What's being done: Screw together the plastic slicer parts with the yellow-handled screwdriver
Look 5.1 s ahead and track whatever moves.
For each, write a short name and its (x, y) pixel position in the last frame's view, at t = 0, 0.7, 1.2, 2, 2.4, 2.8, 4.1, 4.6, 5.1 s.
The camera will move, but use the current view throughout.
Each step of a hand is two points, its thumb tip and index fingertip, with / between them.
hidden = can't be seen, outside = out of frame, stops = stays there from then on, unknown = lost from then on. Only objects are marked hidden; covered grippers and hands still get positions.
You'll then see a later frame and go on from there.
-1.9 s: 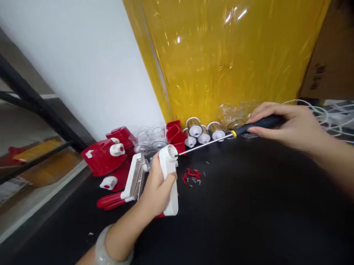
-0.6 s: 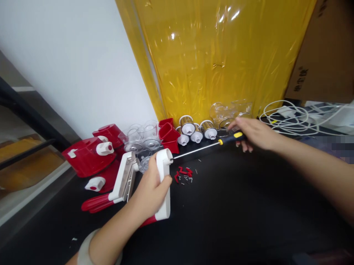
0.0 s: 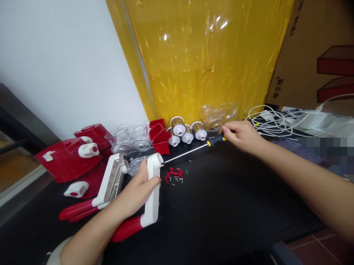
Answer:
black and yellow screwdriver: (209, 144) (208, 143) (207, 143) (210, 144) (210, 150) (209, 143) (211, 136) (207, 139) (209, 141)
white crank handle with red grip: (153, 197) (155, 194) (154, 192) (160, 202) (154, 190) (150, 191) (159, 198) (155, 195) (159, 198)
left hand: (159, 176)/(158, 160) (160, 177)/(151, 154) (160, 179)/(149, 153) (165, 182)/(158, 160) (159, 181)/(143, 151) (152, 173)/(147, 150) (164, 179)/(159, 158) (159, 177)/(152, 155) (162, 180)/(157, 159)
right hand: (217, 130)/(225, 139) (216, 124)/(224, 139) (217, 121)/(216, 138) (216, 129)/(227, 137) (212, 135)/(222, 152) (227, 130)/(226, 139) (238, 108)/(226, 120) (221, 124)/(224, 128) (222, 120)/(223, 133)

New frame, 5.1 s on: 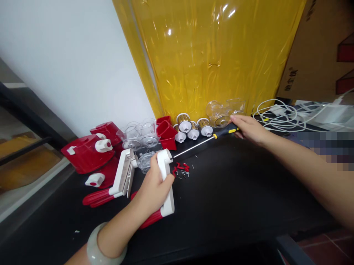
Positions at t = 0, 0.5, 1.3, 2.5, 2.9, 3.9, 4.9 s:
left hand: (170, 173)/(165, 153) (167, 172)/(160, 152) (165, 170)/(158, 151) stops
right hand: (228, 116)/(229, 128) (226, 125)/(226, 125) (222, 125)/(223, 131) (219, 127)/(221, 132) (223, 123)/(224, 128) (223, 128)/(223, 125) (223, 127)/(224, 121)

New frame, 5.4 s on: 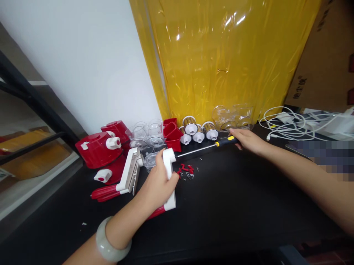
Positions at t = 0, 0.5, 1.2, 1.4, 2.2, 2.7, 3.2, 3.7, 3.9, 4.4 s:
right hand: (227, 129)/(233, 142) (228, 130)/(227, 132) (228, 128)/(228, 139) (228, 129)/(228, 139) (230, 130)/(229, 127) (229, 127)/(226, 134) (231, 132)/(230, 125) (228, 128)/(227, 133) (228, 130)/(226, 127) (228, 126)/(225, 131)

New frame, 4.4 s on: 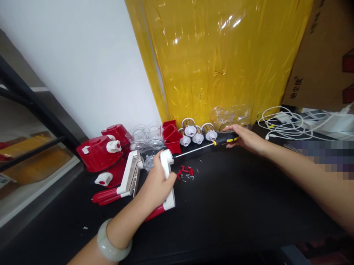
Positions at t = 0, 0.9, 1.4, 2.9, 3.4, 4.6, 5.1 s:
black and yellow screwdriver: (214, 143) (214, 139) (215, 135) (214, 138) (214, 139) stops
white crank handle with red grip: (169, 185) (165, 177) (164, 170) (167, 175) (168, 177) (170, 178) (170, 178)
left hand: (171, 172)/(163, 152) (168, 169)/(162, 147) (173, 148)/(167, 138) (178, 151)/(167, 148) (176, 152)/(167, 149) (169, 145)/(171, 154) (170, 145)/(171, 154)
right hand: (227, 127)/(224, 131) (228, 125)/(225, 132) (231, 115)/(233, 126) (232, 124)/(232, 129) (228, 129)/(230, 128) (227, 130)/(230, 129) (229, 122)/(228, 132)

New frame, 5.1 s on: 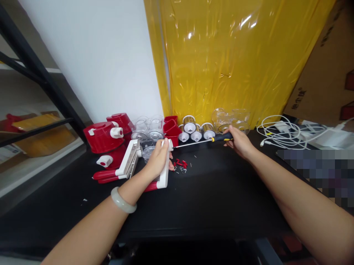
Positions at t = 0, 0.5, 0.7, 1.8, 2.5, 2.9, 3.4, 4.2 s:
left hand: (168, 138)/(168, 146) (172, 139)/(171, 148) (171, 139)/(170, 147) (176, 143)/(173, 149) stops
right hand: (227, 124)/(224, 134) (234, 121)/(231, 130) (224, 127)/(226, 133) (234, 122)/(232, 130) (226, 126)/(229, 132) (232, 125)/(230, 131) (232, 126)/(230, 130) (230, 131)/(232, 129)

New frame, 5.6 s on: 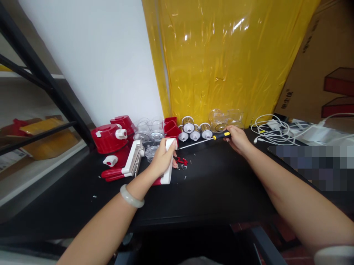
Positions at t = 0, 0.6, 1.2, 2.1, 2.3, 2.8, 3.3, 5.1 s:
black and yellow screwdriver: (214, 138) (219, 131) (224, 128) (217, 137) (216, 136) (211, 136) (208, 133) (203, 133)
white crank handle with red grip: (168, 166) (164, 168) (167, 172) (144, 154) (144, 154) (143, 150) (154, 149) (154, 153)
left hand: (177, 141)/(173, 144) (179, 141)/(176, 149) (187, 149)/(182, 153) (141, 152)/(143, 133) (149, 139)/(147, 130) (145, 137)/(137, 129) (157, 133)/(158, 131) (157, 131)/(158, 137)
right hand: (224, 128)/(225, 131) (231, 122)/(234, 125) (238, 121)/(241, 125) (238, 124)/(236, 127) (237, 123)/(235, 127) (231, 122)/(229, 128) (224, 121)/(225, 128) (218, 128)/(217, 131)

